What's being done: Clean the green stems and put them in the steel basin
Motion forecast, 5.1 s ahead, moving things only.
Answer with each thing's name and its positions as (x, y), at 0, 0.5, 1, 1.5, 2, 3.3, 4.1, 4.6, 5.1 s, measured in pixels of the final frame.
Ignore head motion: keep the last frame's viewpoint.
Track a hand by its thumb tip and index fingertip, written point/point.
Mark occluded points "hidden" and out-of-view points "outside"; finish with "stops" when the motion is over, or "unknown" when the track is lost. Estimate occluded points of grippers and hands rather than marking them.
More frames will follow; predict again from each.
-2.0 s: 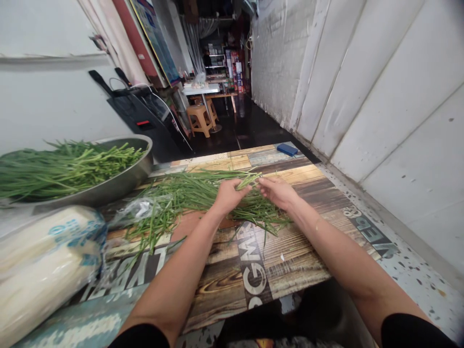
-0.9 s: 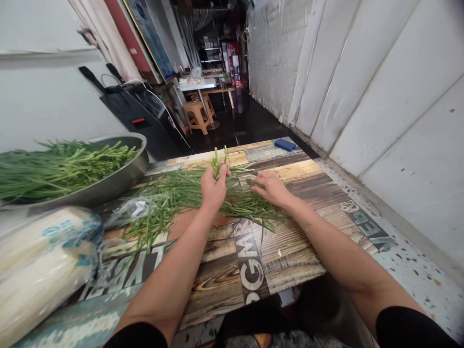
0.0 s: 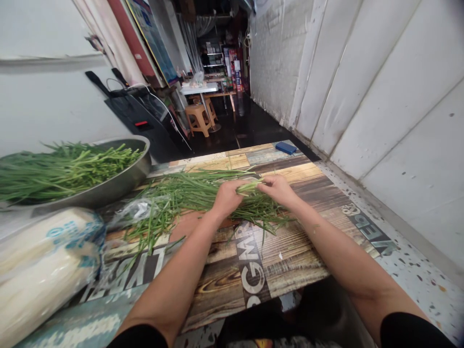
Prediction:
left hand: (246, 188)/(253, 187) (245, 184)/(241, 192) (242, 179)/(244, 183) (246, 189)/(253, 189) (240, 191)/(249, 189) (224, 171)/(225, 173) (229, 172)/(231, 175) (233, 174)/(234, 173) (245, 189)/(249, 193)
right hand: (255, 184)/(263, 192) (271, 170)/(273, 183) (267, 192)/(265, 193) (258, 187)/(261, 191) (267, 176)/(274, 184) (277, 194)/(274, 193) (256, 196)/(258, 196) (249, 201)/(251, 200) (252, 185)/(261, 190)

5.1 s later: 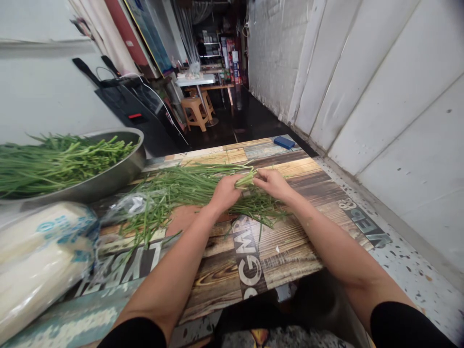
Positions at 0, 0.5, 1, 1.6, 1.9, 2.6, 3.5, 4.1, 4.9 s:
right hand: (250, 179)/(259, 185) (259, 171)/(267, 183) (247, 177)/(249, 173) (267, 162)/(270, 177) (257, 172)/(263, 179) (260, 178)/(260, 182) (256, 180)/(263, 186) (261, 177)/(259, 181) (255, 175)/(265, 182)

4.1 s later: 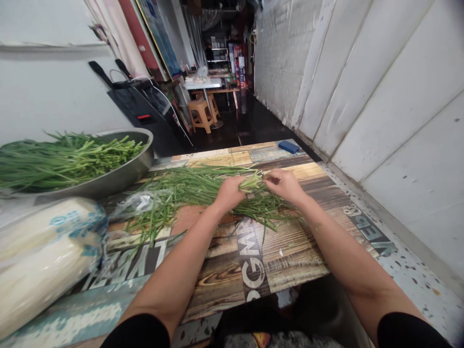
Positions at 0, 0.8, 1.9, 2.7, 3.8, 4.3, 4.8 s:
left hand: (247, 186)/(250, 189) (246, 187)/(249, 190) (250, 186)/(252, 190) (253, 187)/(247, 191) (246, 177)/(244, 179) (237, 171)/(239, 170) (244, 178)/(247, 178)
right hand: (266, 180)/(264, 184) (260, 178)/(270, 185) (261, 182)/(269, 189) (271, 179)/(270, 178) (268, 171)/(276, 184) (249, 206)/(253, 206) (260, 185)/(262, 189)

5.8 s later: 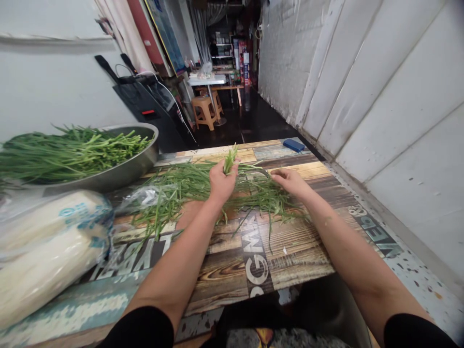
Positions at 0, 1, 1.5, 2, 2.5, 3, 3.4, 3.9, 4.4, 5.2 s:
bunch of green stems: (219, 180) (214, 180) (213, 137) (200, 168) (193, 185) (225, 187) stops
left hand: (237, 163)/(239, 162) (218, 153)/(223, 155) (195, 96)/(209, 113) unknown
right hand: (272, 176)/(269, 177) (271, 179)/(269, 177) (219, 164)/(216, 149) (252, 169)/(252, 164) (267, 184)/(269, 186) (268, 188)/(269, 189) (283, 168)/(284, 176) (268, 182)/(267, 185) (277, 182)/(274, 174) (276, 172)/(273, 175)

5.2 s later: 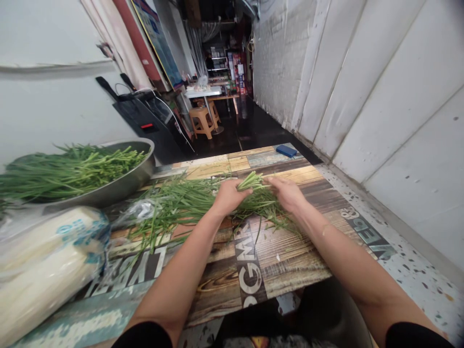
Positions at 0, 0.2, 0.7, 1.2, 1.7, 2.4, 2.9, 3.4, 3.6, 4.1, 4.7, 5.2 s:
left hand: (252, 190)/(251, 188) (250, 189)/(250, 186) (250, 186)/(252, 185) (255, 189)/(254, 196) (257, 193)/(256, 198) (256, 188)/(254, 191) (257, 188)/(254, 192) stops
right hand: (267, 179)/(266, 181) (276, 173)/(285, 181) (272, 192)/(272, 195) (269, 197)/(267, 194) (266, 189)/(268, 193) (265, 188)/(262, 183) (263, 184)/(263, 181) (277, 174)/(278, 188) (257, 197)/(260, 200) (272, 175)/(275, 188) (262, 194)/(260, 193) (276, 173)/(283, 184)

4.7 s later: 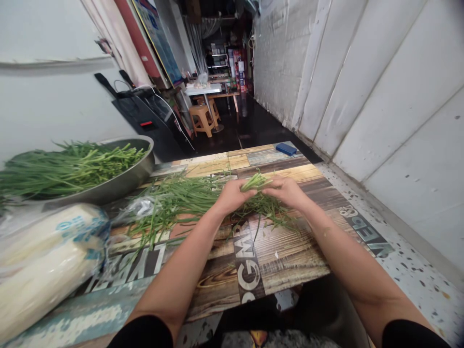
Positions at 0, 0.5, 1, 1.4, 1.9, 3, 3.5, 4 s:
bunch of green stems: (219, 193) (217, 193) (222, 193) (173, 157) outside (49, 169) stops
left hand: (256, 191)/(255, 191) (255, 189)/(252, 193) (253, 182)/(256, 177) (142, 108)/(172, 132) outside outside outside (17, 268)/(27, 268)
right hand: (261, 192)/(259, 191) (275, 171)/(282, 183) (242, 203)/(245, 191) (206, 188)/(214, 192) (225, 193)/(234, 198) (230, 200)/(233, 201) (230, 201)/(232, 202) (229, 204)/(232, 202)

